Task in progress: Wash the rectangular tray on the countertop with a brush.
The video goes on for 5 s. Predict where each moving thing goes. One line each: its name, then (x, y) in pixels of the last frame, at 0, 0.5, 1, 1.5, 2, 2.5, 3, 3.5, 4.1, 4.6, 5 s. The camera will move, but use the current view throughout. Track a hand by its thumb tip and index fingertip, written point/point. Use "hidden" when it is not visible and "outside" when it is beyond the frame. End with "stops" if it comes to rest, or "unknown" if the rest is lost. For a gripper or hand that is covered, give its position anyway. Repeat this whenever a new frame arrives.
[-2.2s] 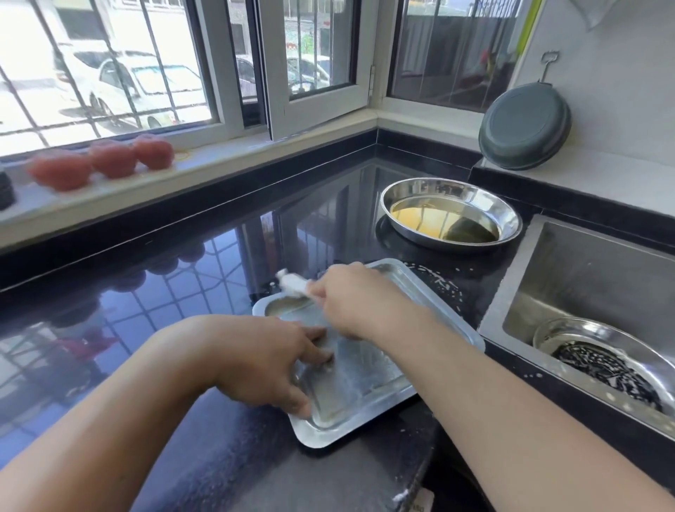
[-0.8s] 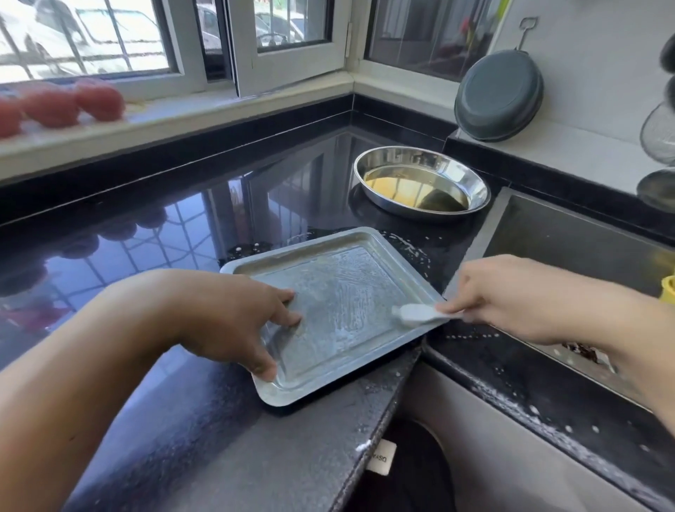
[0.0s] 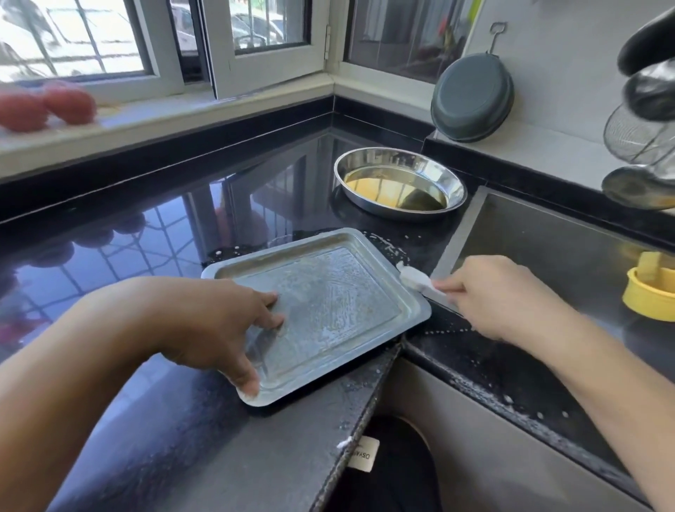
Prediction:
rectangular metal tray: (316, 309) (313, 307) (315, 302) (323, 287) (322, 291) (322, 283) (322, 281) (314, 280) (313, 277) (335, 270) (591, 193)
small white dish brush: (422, 282) (434, 305) (388, 252) (396, 294) (332, 374) (346, 329) (335, 341) (316, 322) (321, 232) (363, 282) (661, 240)
left hand: (264, 387)/(290, 310) (264, 388)/(293, 308) (279, 383)/(295, 305) (326, 357)/(315, 292) (290, 350)/(312, 294) (290, 350)/(314, 293) (283, 347)/(306, 284) (268, 347)/(283, 296) (282, 347)/(289, 317) (288, 327)/(280, 323) (391, 197)/(418, 196)
right hand: (447, 287)/(422, 281) (454, 312)/(466, 325) (415, 259)/(392, 253) (417, 302)/(399, 293) (358, 384)/(334, 360) (371, 335)/(356, 330) (366, 345)/(360, 346) (353, 331)/(343, 340) (346, 240)/(342, 241) (402, 280)/(383, 286) outside/(664, 248)

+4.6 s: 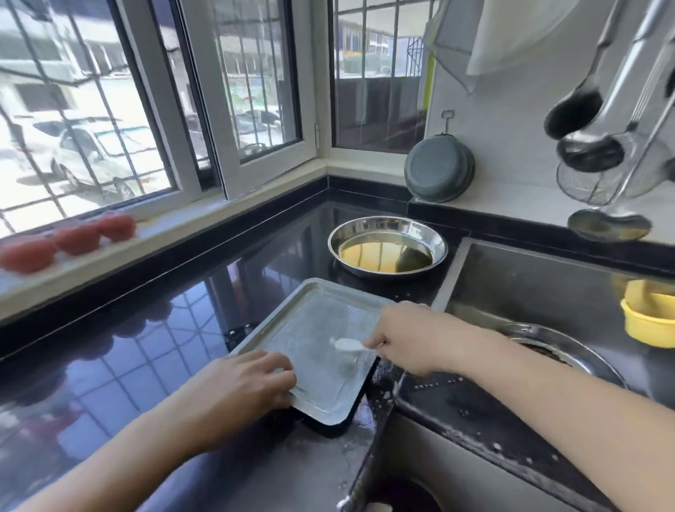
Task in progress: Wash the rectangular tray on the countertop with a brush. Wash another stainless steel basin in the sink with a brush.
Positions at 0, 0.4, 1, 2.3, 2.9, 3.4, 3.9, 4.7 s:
rectangular metal tray: (316, 343) (412, 281) (561, 316) (557, 378) stops
small white dish brush: (353, 345) (603, 278) outside (605, 345) outside outside outside (662, 288)
round stainless steel basin: (387, 248) (387, 248) (387, 248) (387, 246) (564, 243) (537, 316) (556, 327) (547, 337)
left hand: (289, 395)/(281, 392) (354, 279)/(371, 278) (515, 276)/(515, 281) (409, 275)/(417, 268) (570, 251)/(565, 233) (561, 285)/(548, 276) (545, 286)/(541, 292) (514, 309)/(515, 305)
right hand: (386, 340)/(372, 346) (630, 303)/(608, 286) outside (625, 364)/(613, 357) outside outside outside outside/(673, 269)

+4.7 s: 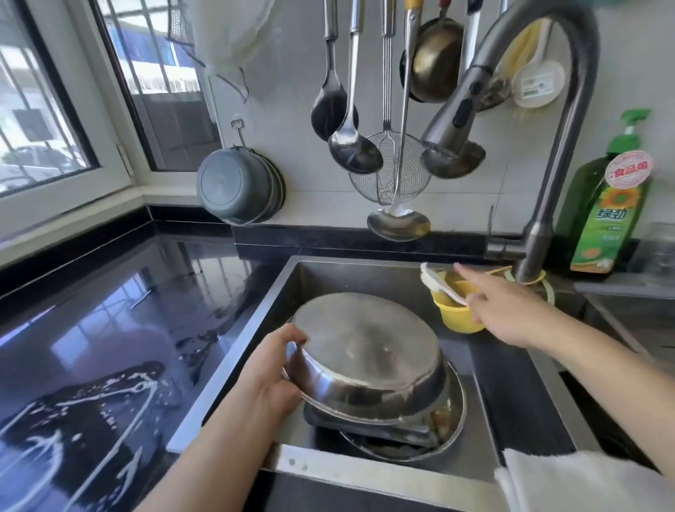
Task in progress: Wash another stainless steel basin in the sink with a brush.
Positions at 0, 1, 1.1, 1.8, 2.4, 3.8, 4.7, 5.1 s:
small white dish brush: (441, 284) (389, 308) (402, 311) (422, 313) (422, 351) (378, 349) (370, 350) (366, 357)
round stainless steel basin: (366, 357) (338, 329) (335, 331) (341, 321) (354, 330) (353, 352) stops
left hand: (312, 341)/(321, 333) (304, 334)/(312, 324) (302, 331)/(305, 322) (304, 329)/(305, 328) (312, 328)/(315, 326) (318, 334)/(316, 333) (324, 342)/(337, 332) (334, 342)/(347, 331)
right hand: (470, 285)/(447, 263) (425, 312)/(389, 299) (430, 321)/(399, 303) (448, 339)/(425, 311) (451, 351)/(434, 340) (404, 362)/(411, 372) (396, 370)/(393, 365) (395, 371)/(389, 353)

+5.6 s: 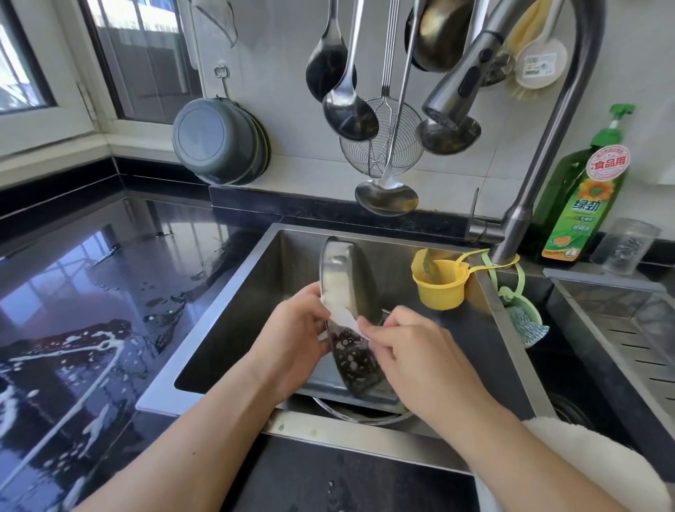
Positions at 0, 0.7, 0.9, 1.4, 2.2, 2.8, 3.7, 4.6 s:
small white dish brush: (346, 320) (406, 265) (366, 300) (384, 274) (359, 287) (361, 291) (440, 279) (372, 290)
round stainless steel basin: (350, 315) (378, 322) (376, 320) (371, 314) (379, 325) (378, 331) (378, 329) (367, 327)
left hand: (334, 319)/(352, 297) (350, 329)/(372, 309) (345, 321)/(367, 303) (336, 313)/(360, 297) (331, 305)/(359, 300) (339, 289)/(343, 315) (331, 289)/(322, 322) (324, 276)/(315, 322)
right hand: (365, 336)/(351, 322) (426, 290)/(417, 256) (393, 322)/(374, 299) (409, 299)/(395, 270) (383, 311)/(371, 280) (386, 318)/(374, 283) (457, 294)/(447, 281) (389, 319)/(381, 286)

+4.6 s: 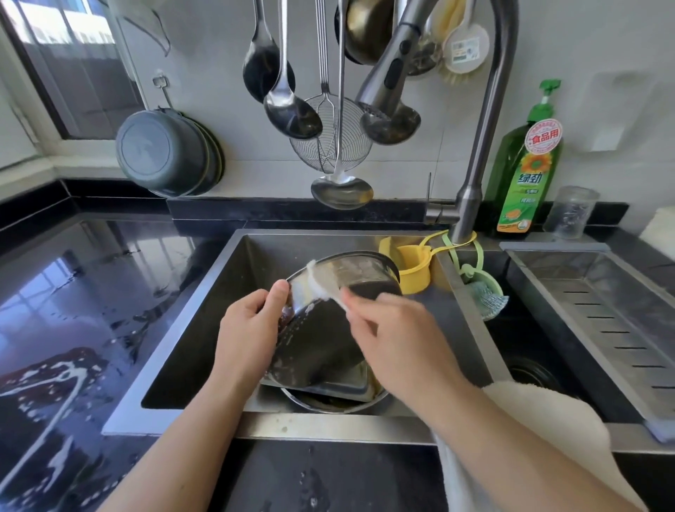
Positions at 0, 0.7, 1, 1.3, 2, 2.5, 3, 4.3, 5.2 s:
small white dish brush: (327, 284) (338, 277) (346, 273) (320, 300) (323, 292) (333, 280) (345, 276) (349, 286) (320, 305)
round stainless steel basin: (329, 320) (286, 316) (318, 318) (313, 327) (311, 336) (302, 336) (316, 341) (301, 336) (299, 344)
left hand: (281, 276)/(278, 322) (250, 273)/(256, 309) (258, 286)/(276, 284) (270, 317)/(291, 296) (253, 377)/(293, 359) (219, 368)/(256, 358) (278, 308)/(267, 340) (239, 321)/(240, 356) (249, 334)/(270, 331)
right hand: (346, 309)/(337, 278) (360, 297)/(347, 277) (364, 293)/(355, 271) (341, 316)/(327, 290) (355, 304)/(334, 285) (354, 297)/(341, 277) (368, 291)/(356, 280) (359, 309)/(369, 343) (336, 316)/(363, 363)

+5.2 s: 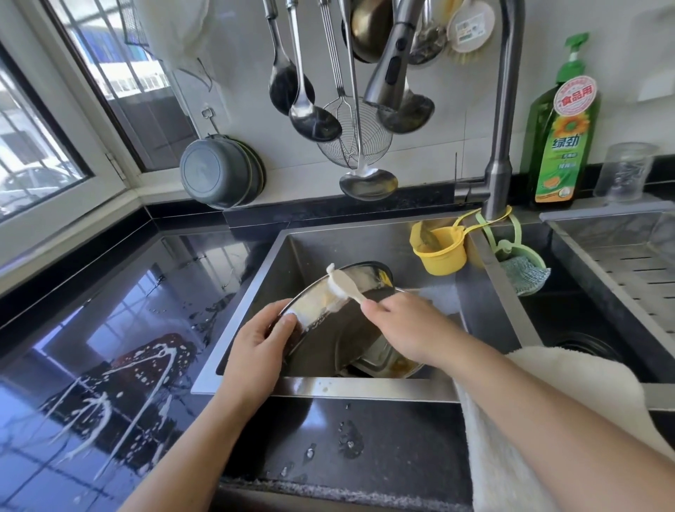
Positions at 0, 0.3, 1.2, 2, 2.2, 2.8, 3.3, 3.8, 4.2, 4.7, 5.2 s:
small white dish brush: (347, 285) (331, 297) (346, 284) (359, 276) (319, 300) (348, 275) (348, 277) (320, 316) (333, 293) (347, 281) (345, 288)
round stainless steel basin: (332, 320) (341, 316) (338, 320) (330, 319) (332, 316) (329, 313) (336, 310) (341, 300) (329, 307) (341, 311) (326, 319)
left hand: (290, 313)/(307, 310) (303, 281)/(310, 306) (295, 297)/(294, 332) (295, 287)/(293, 316) (296, 290)/(296, 320) (268, 267)/(325, 305) (302, 287)/(307, 328) (280, 295)/(296, 319) (306, 305)/(319, 300) (305, 320)/(328, 310) (303, 328)/(316, 321)
right hand: (362, 294)/(388, 333) (348, 305)/(373, 341) (366, 288)/(382, 320) (371, 285)/(389, 318) (338, 305)/(366, 340) (360, 287)/(384, 322) (360, 285)/(385, 324) (337, 315)/(373, 348) (348, 299)/(385, 335) (363, 289)/(388, 322) (357, 298)/(390, 332)

